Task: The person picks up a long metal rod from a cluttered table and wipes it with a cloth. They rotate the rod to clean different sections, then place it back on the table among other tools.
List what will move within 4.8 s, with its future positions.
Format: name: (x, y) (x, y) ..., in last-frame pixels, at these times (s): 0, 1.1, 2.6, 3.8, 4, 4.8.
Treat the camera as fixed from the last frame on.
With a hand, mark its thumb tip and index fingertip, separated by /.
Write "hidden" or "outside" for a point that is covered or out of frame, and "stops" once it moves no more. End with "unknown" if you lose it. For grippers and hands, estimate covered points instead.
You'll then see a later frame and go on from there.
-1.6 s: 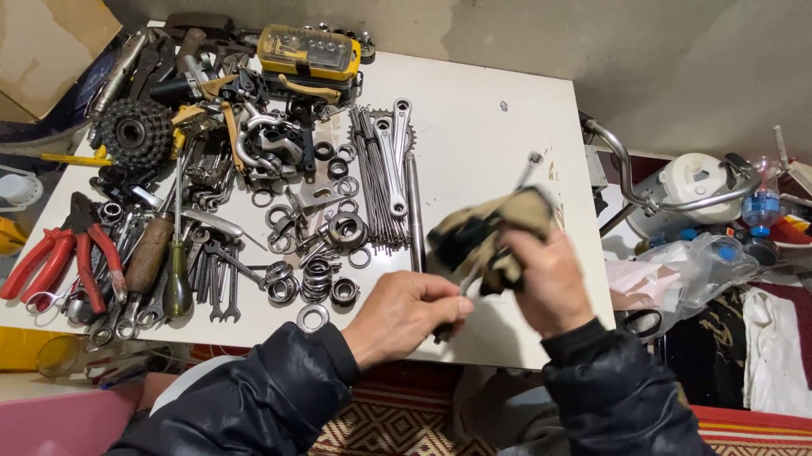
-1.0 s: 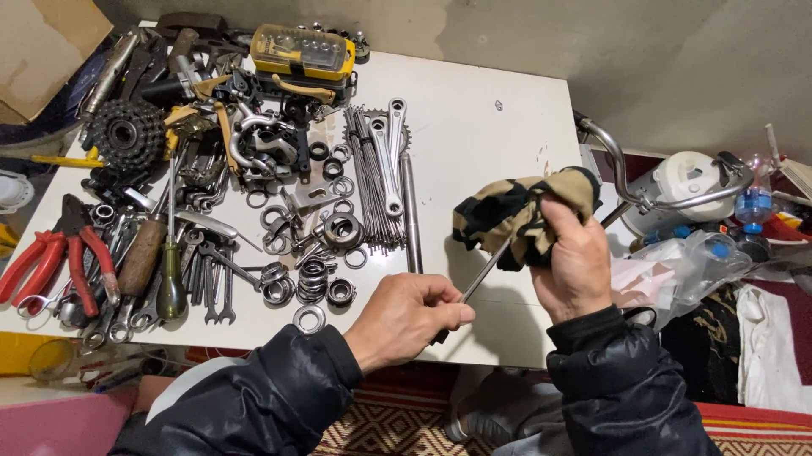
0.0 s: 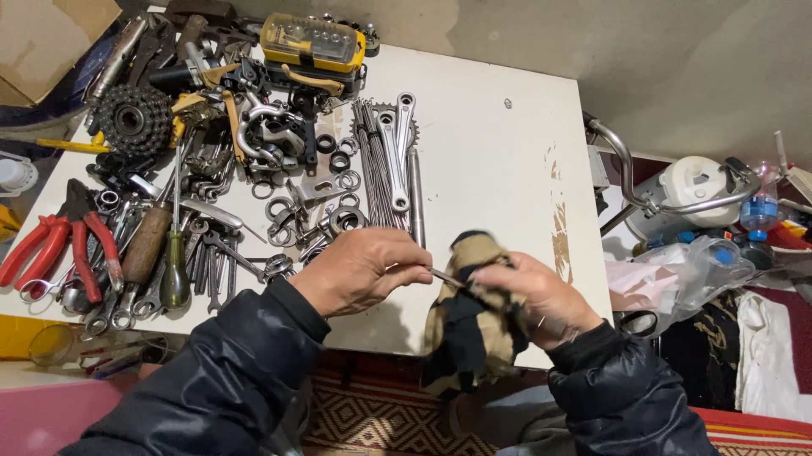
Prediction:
long metal rod: (444, 276) (485, 227) (481, 244) (472, 259) (473, 260) (465, 261)
black and tan cloth: (471, 317) (552, 212) (504, 223) (536, 217) (537, 220) (531, 225)
small dark cone nut: hidden (558, 148) (560, 169) (525, 201) (530, 198) (517, 208)
left hand: (431, 274)/(430, 272) (452, 257)/(475, 260) (466, 258)/(469, 280) (471, 265)/(467, 275) (464, 259)/(472, 284) (460, 263)/(469, 275)
right hand: (479, 274)/(462, 267) (593, 209)/(563, 190) (503, 215)/(511, 207) (546, 196)/(548, 197) (556, 197)/(556, 190) (534, 211)/(538, 193)

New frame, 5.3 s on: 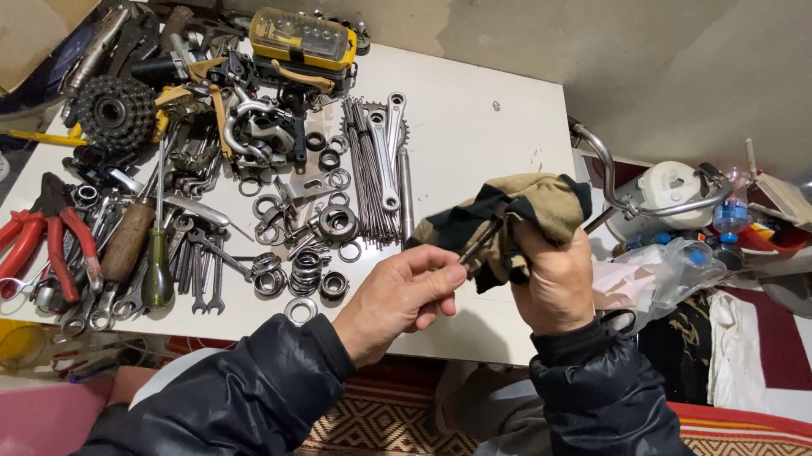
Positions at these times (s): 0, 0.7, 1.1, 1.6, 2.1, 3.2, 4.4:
long metal rod: (462, 262) (462, 262) (462, 260) (459, 263) (458, 265) (459, 265) (426, 253)
black and tan cloth: (507, 225) (504, 226) (519, 238) (511, 240) (506, 238) (507, 242) (498, 216)
small dark cone nut: (501, 209) (500, 217) (497, 222) (493, 223) (495, 224) (492, 225) (484, 168)
left hand: (459, 264)/(465, 272) (454, 259)/(467, 281) (454, 260)/(461, 277) (449, 258)/(458, 282) (451, 257)/(458, 277) (455, 259)/(462, 285) (453, 213)/(460, 221)
right hand: (510, 211)/(511, 203) (500, 214)/(506, 191) (511, 217)/(514, 197) (494, 238)/(501, 212) (499, 229)/(498, 217) (498, 226)/(498, 204) (521, 191)/(488, 185)

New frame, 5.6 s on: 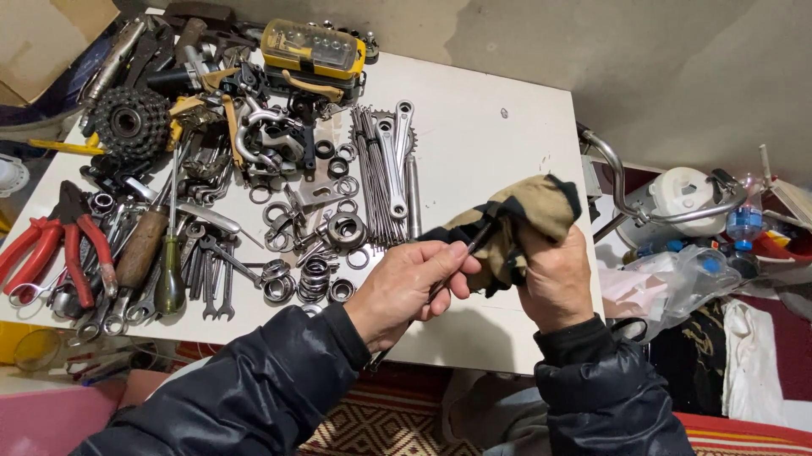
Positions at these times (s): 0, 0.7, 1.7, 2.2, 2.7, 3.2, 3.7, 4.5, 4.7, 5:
long metal rod: (438, 286) (443, 263) (466, 267) (470, 264) (457, 271) (463, 269) (457, 271) stops
black and tan cloth: (510, 229) (484, 271) stops
small dark cone nut: (492, 210) (495, 216) (504, 229) (504, 229) (506, 234) stops
left hand: (462, 242)/(474, 267) (469, 256)/(463, 253) (465, 270)/(468, 274) (468, 273)/(472, 267) (465, 283)/(459, 266) (459, 269)/(463, 274) (455, 261)/(464, 269) (458, 273)/(461, 277) (458, 275)/(457, 275) (459, 280)/(453, 276)
right hand: (512, 212)/(505, 209) (507, 237)/(500, 215) (508, 225)/(501, 230) (506, 225)/(501, 229) (514, 223)/(501, 221) stops

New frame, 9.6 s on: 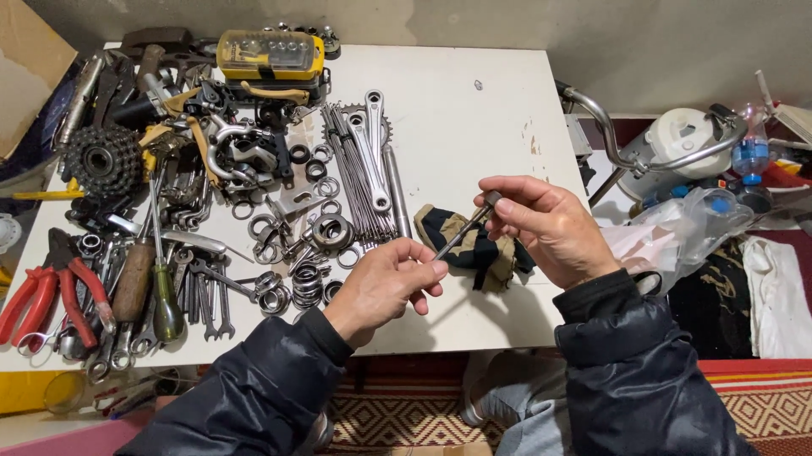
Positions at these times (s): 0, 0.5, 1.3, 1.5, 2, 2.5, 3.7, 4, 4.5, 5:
long metal rod: (438, 257) (439, 256) (441, 253) (440, 253) (439, 254) (438, 255) (401, 230) (405, 230) (419, 233) (437, 241)
black and tan cloth: (476, 247) (476, 247) (476, 247) (476, 247) (476, 247) (476, 247) (476, 247) (476, 247) (505, 239) (490, 260)
small dark cone nut: (492, 199) (493, 194) (493, 194) (492, 195) (489, 192) (489, 192) (448, 188) (444, 195) stops
left hand: (442, 266)/(439, 268) (442, 262)/(439, 267) (439, 260)/(441, 267) (444, 260)/(440, 264) (439, 262)/(440, 268) (430, 254)/(442, 270) (402, 233)/(406, 242) (402, 233)/(408, 242) (418, 239)/(423, 244) (472, 265)/(447, 249)
right hand: (496, 204)/(484, 183) (498, 203)/(486, 178) (496, 190)/(490, 182) (496, 189)/(489, 181) (495, 190)/(488, 180) (496, 187)/(489, 179) (443, 198)/(452, 189) (437, 231)/(472, 211) (532, 240)/(530, 215) (506, 256)/(491, 229)

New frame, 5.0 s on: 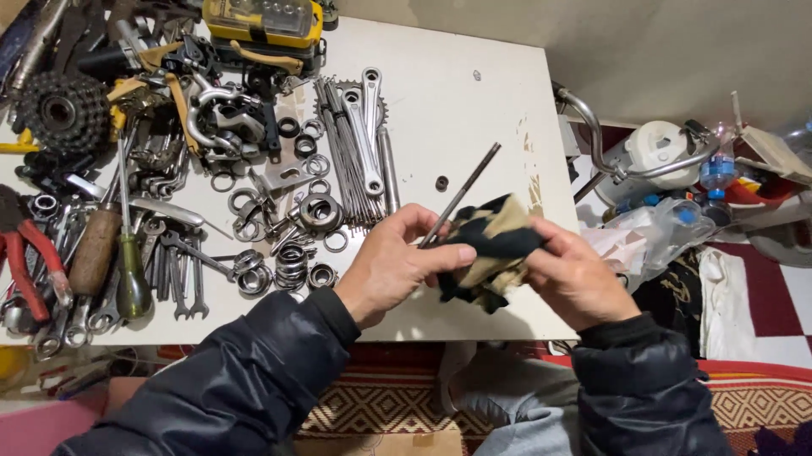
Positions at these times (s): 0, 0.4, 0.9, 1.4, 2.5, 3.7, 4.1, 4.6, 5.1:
long metal rod: (436, 228) (429, 225) (453, 225) (472, 244) (465, 253) (467, 236) (465, 231) (462, 245) (450, 259)
black and tan cloth: (488, 251) (467, 266) (512, 206) (516, 197) (517, 200) (536, 191) (531, 196) (507, 203) (494, 209)
left hand: (472, 255)/(445, 238) (451, 252)/(440, 239) (449, 230)/(451, 241) (478, 251)/(467, 258) (482, 265)/(464, 261) (460, 235)/(468, 257) (458, 230)/(466, 252) (465, 243)/(471, 255) (459, 243)/(470, 257)
right hand: (504, 248)/(490, 220) (500, 282)/(482, 254) (540, 211)/(526, 187) (518, 191)/(507, 193) (528, 190)/(518, 190) (565, 177)/(549, 172) (560, 180)/(546, 174) (513, 192)/(506, 189) (495, 197)/(490, 200)

